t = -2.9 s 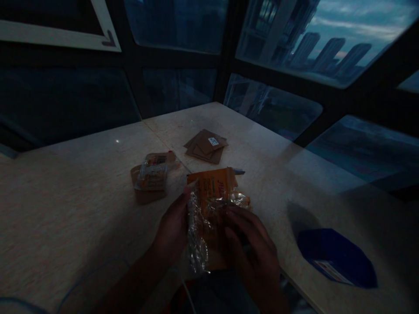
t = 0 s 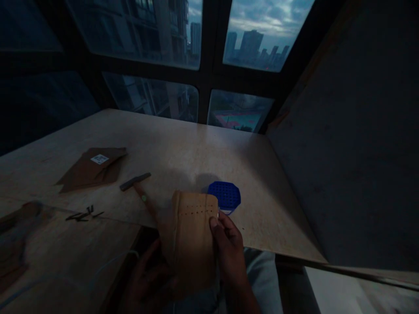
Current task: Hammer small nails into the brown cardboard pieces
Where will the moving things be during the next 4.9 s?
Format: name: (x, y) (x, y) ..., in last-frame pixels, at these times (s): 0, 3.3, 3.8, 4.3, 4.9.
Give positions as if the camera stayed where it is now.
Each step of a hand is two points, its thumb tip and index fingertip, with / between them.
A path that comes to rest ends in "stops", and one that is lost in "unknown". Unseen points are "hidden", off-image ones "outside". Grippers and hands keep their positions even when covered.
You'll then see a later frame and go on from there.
brown cardboard piece with clear tape and punched holes: (195, 240) (180, 223) (209, 241) (224, 265) (236, 266)
left hand: (178, 266)/(158, 239) (221, 229)/(222, 217) unknown
right hand: (213, 219)/(206, 211) (209, 260)/(205, 238) (235, 256)/(229, 253) (232, 243)/(235, 246) (275, 302)/(261, 296)

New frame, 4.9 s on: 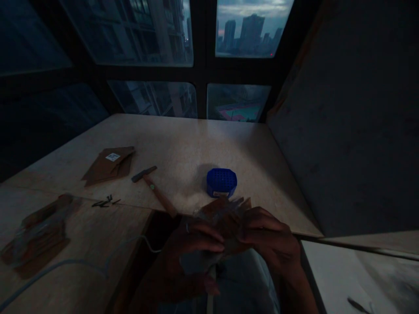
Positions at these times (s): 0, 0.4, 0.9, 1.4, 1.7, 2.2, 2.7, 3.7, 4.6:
brown cardboard piece with clear tape and punched holes: (221, 223) (228, 228) (228, 236) (230, 229) (229, 225) (231, 220) (222, 234) (227, 234) (229, 247)
left hand: (220, 293)/(224, 251) (206, 272)/(216, 268) (200, 257)/(207, 263) (199, 249)/(201, 259) (207, 254)/(205, 262) (198, 227)/(194, 248) (189, 227)/(190, 243) (190, 239)/(199, 232) (198, 224)/(211, 228)
right hand: (251, 247)/(237, 240) (246, 261)/(238, 263) (247, 262)/(232, 261) (242, 263)/(232, 262) (238, 261)/(231, 262) (240, 258)/(232, 258) (246, 264)/(235, 267) (250, 225)/(247, 224) (248, 210)/(246, 210)

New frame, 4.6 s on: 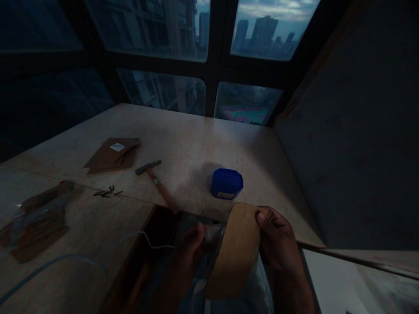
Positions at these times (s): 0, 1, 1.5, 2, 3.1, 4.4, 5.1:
brown cardboard piece with clear tape and punched holes: (236, 249) (237, 250) (227, 240) (229, 237) (238, 219) (229, 197) (229, 195)
left hand: (206, 224)/(216, 228) (227, 262)/(221, 236) unknown
right hand: (259, 214)/(254, 214) (256, 217)/(251, 216) (242, 215)/(240, 218) (237, 218)/(236, 207) (248, 217)/(243, 203) (229, 185)/(229, 177) (229, 183)/(227, 175)

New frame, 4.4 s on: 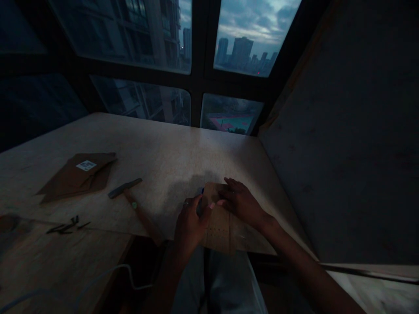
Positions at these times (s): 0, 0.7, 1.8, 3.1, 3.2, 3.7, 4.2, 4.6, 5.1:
left hand: (210, 204)/(203, 196) (211, 218)/(199, 211) (212, 224)/(206, 221) unknown
right hand: (219, 203)/(218, 194) (219, 202)/(216, 192) (218, 204)/(214, 191) (216, 201)/(214, 189) (216, 200)/(214, 188) (216, 200)/(213, 190) (220, 198)/(218, 186) (221, 198)/(217, 186) (200, 249)/(189, 224)

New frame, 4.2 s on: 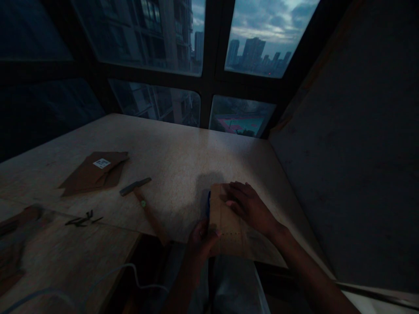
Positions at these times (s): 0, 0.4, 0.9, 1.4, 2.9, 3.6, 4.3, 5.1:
small hammer with wooden handle: (143, 203) (143, 203) (143, 203) (141, 204) (263, 212) (264, 225) (261, 232) (262, 231)
left hand: (220, 228)/(215, 220) (219, 230)/(212, 221) (167, 237)/(164, 230) (90, 233)/(95, 222) (220, 183)/(220, 186) (224, 188)/(225, 189) (223, 191)/(223, 192) (234, 189)/(238, 191)
right hand: (228, 202)/(226, 189) (229, 202)/(226, 189) (206, 254)/(196, 227) (146, 217)/(146, 212) (260, 232)/(255, 227) (246, 233)/(248, 236) (241, 237)/(244, 243) (243, 237)/(247, 244)

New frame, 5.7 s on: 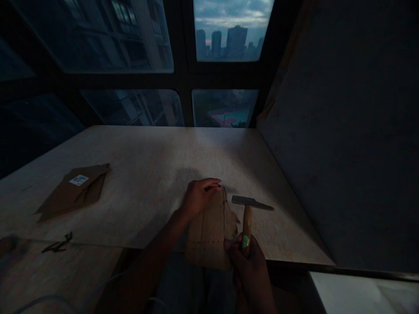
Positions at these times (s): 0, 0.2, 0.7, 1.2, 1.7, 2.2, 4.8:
small hammer with wooden handle: (247, 226) (247, 225) (261, 218) (246, 197) (248, 193) (246, 194) hidden
left hand: (218, 187)/(222, 183) (219, 188)/(223, 184) (220, 190)/(225, 187) (219, 192)/(221, 180) (219, 191)/(220, 181) (218, 192)/(220, 182) (49, 230)/(57, 230)
right hand: (229, 237)/(237, 244) (229, 238)/(237, 243) (257, 232)/(256, 244) (247, 211)/(249, 220) (248, 209)/(250, 217) (247, 209)/(253, 220) unknown

